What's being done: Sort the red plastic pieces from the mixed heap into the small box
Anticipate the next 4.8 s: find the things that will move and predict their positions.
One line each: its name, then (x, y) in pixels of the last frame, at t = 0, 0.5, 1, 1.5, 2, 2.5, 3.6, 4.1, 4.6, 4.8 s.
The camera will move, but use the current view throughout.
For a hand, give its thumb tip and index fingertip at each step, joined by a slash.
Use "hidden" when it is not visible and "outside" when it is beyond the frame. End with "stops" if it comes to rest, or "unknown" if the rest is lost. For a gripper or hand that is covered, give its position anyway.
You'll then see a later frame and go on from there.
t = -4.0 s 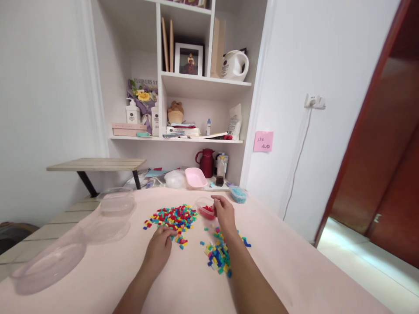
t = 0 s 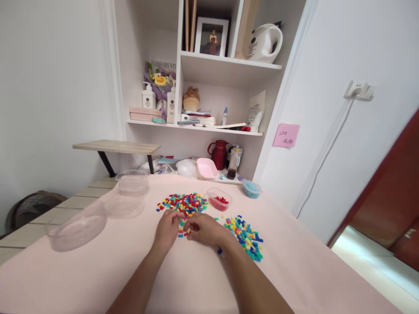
left hand: (176, 219)/(183, 219) (177, 218)/(184, 219) (177, 219)/(184, 219) (177, 219)/(184, 219) (172, 219)/(180, 215) (173, 219)/(180, 215) (178, 224)/(187, 219) (177, 224)/(188, 227) stops
right hand: (190, 238)/(185, 233) (197, 231)/(194, 227) (197, 231)/(193, 229) (228, 192)/(227, 189) (194, 223)/(191, 225) (188, 239)/(185, 235) (205, 208)/(201, 209) (200, 222)/(198, 225) (198, 223)/(195, 224) (202, 223)/(195, 223)

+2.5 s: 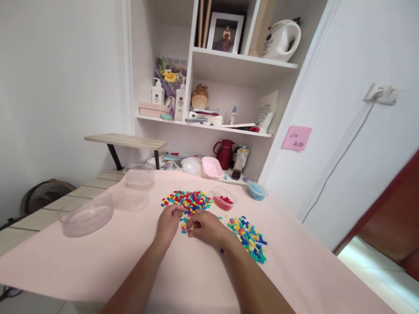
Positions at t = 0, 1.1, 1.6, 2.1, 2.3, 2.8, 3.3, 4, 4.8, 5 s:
left hand: (177, 214)/(184, 211) (182, 220)/(191, 215) (181, 220)/(191, 223) (181, 219)/(191, 223) (181, 219)/(191, 221) (180, 217)/(190, 220) (179, 215)/(187, 217) (181, 218)/(190, 215) stops
right hand: (192, 235)/(188, 231) (209, 206)/(205, 207) (204, 219)/(202, 222) (202, 220)/(199, 221) (205, 220)/(199, 220) (199, 223)/(198, 224) (228, 190)/(225, 187) (206, 214)/(199, 214) (203, 214)/(196, 214) (202, 214)/(196, 212)

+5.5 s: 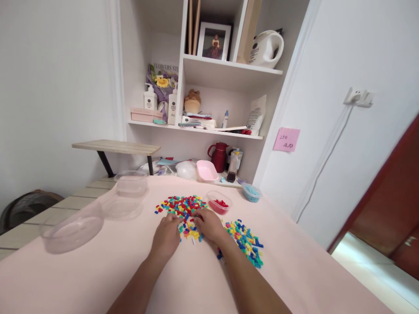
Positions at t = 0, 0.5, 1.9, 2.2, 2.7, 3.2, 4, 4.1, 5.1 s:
left hand: (174, 228)/(185, 221) (175, 230)/(188, 226) (175, 228)/(185, 225) (173, 229)/(185, 225) (175, 230)/(187, 226) (167, 222)/(178, 218) (175, 228)/(183, 220) stops
right hand: (197, 220)/(191, 219) (196, 222)/(193, 222) (194, 222)/(188, 223) (192, 222)/(192, 228) (189, 227)/(186, 226) (191, 225)/(186, 227) (216, 198)/(211, 194) (209, 204)/(204, 202) (201, 217)/(197, 218)

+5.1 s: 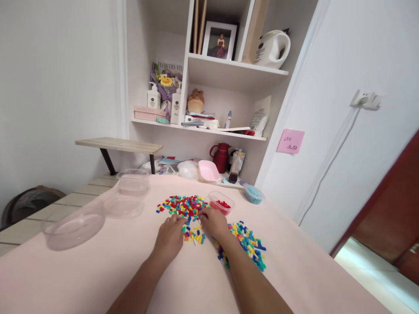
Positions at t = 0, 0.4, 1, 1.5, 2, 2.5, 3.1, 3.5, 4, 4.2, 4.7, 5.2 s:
bunch of blue, yellow and green pieces: (194, 235) (194, 235) (194, 235) (194, 235) (194, 235) (194, 235) (194, 235) (194, 235) (194, 235) (194, 235) (208, 233) (220, 232)
left hand: (177, 231)/(187, 220) (177, 231)/(188, 223) (179, 232)/(189, 225) (180, 232)/(189, 224) (179, 230)/(187, 221) (179, 230)/(189, 225) (179, 229)/(187, 223) (178, 231)/(189, 224) (172, 226)/(183, 215) (168, 221)/(175, 213) (167, 220)/(172, 217) (171, 221)/(177, 221)
right hand: (203, 217)/(198, 218) (201, 221)/(199, 219) (215, 201)/(212, 202) (213, 205)/(208, 201) (202, 217)/(194, 212) (203, 217)/(196, 214) (200, 218)/(194, 218) (199, 220)/(193, 222) (196, 222)/(191, 226) (185, 225)/(181, 222) (182, 231)/(181, 227) (223, 232)/(215, 228)

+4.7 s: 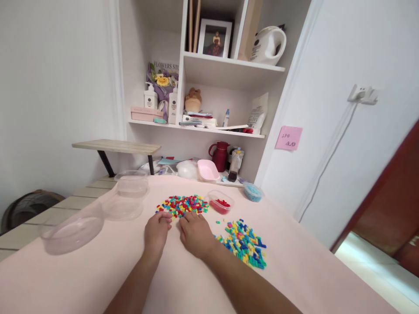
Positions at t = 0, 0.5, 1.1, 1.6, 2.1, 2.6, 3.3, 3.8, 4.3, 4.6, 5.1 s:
bunch of blue, yellow and green pieces: (206, 233) (219, 232) hidden hidden hidden hidden hidden hidden hidden hidden hidden
bunch of red and mixed-colour pieces: hidden hidden hidden hidden (180, 212) (185, 221) (195, 228) (194, 225) (190, 226) stops
left hand: (167, 221)/(172, 217) (171, 222)/(177, 221) (172, 223)/(179, 222) (172, 223)/(179, 223) (158, 219)/(161, 207) (173, 227)/(183, 213) (186, 227)/(191, 218) (188, 230)/(195, 216) (188, 231)/(195, 228) (186, 231)/(194, 223) (178, 218)/(186, 219)
right hand: (182, 231)/(181, 227) (223, 231)/(215, 227) (215, 234)/(209, 233) (210, 226)/(209, 230) (200, 213)/(194, 208) (196, 225)/(183, 217) (199, 219)/(196, 215) (203, 208)/(197, 204) (208, 217)/(203, 211) (204, 220)/(198, 214) (224, 207)/(222, 207)

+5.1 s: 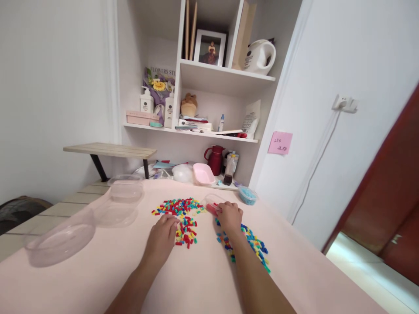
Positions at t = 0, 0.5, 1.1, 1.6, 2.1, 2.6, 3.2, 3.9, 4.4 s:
small clear box with red pieces: (213, 204) (207, 212) (202, 210) (202, 213) (204, 211) (207, 210) stops
left hand: (174, 224)/(182, 225) (174, 225)/(182, 225) (176, 226)/(184, 227) (176, 226)/(183, 228) (176, 228)/(183, 229) (171, 222)/(178, 221) (171, 221)/(177, 221) (169, 221)/(176, 219) (163, 221)/(172, 218)
right hand: (220, 211)/(218, 211) (213, 212)/(213, 215) (207, 217)/(207, 221) (208, 222)/(203, 217) (208, 220)/(203, 205) (201, 224)/(198, 225) (203, 229)/(198, 229) (214, 203)/(211, 199) (194, 233)/(189, 232)

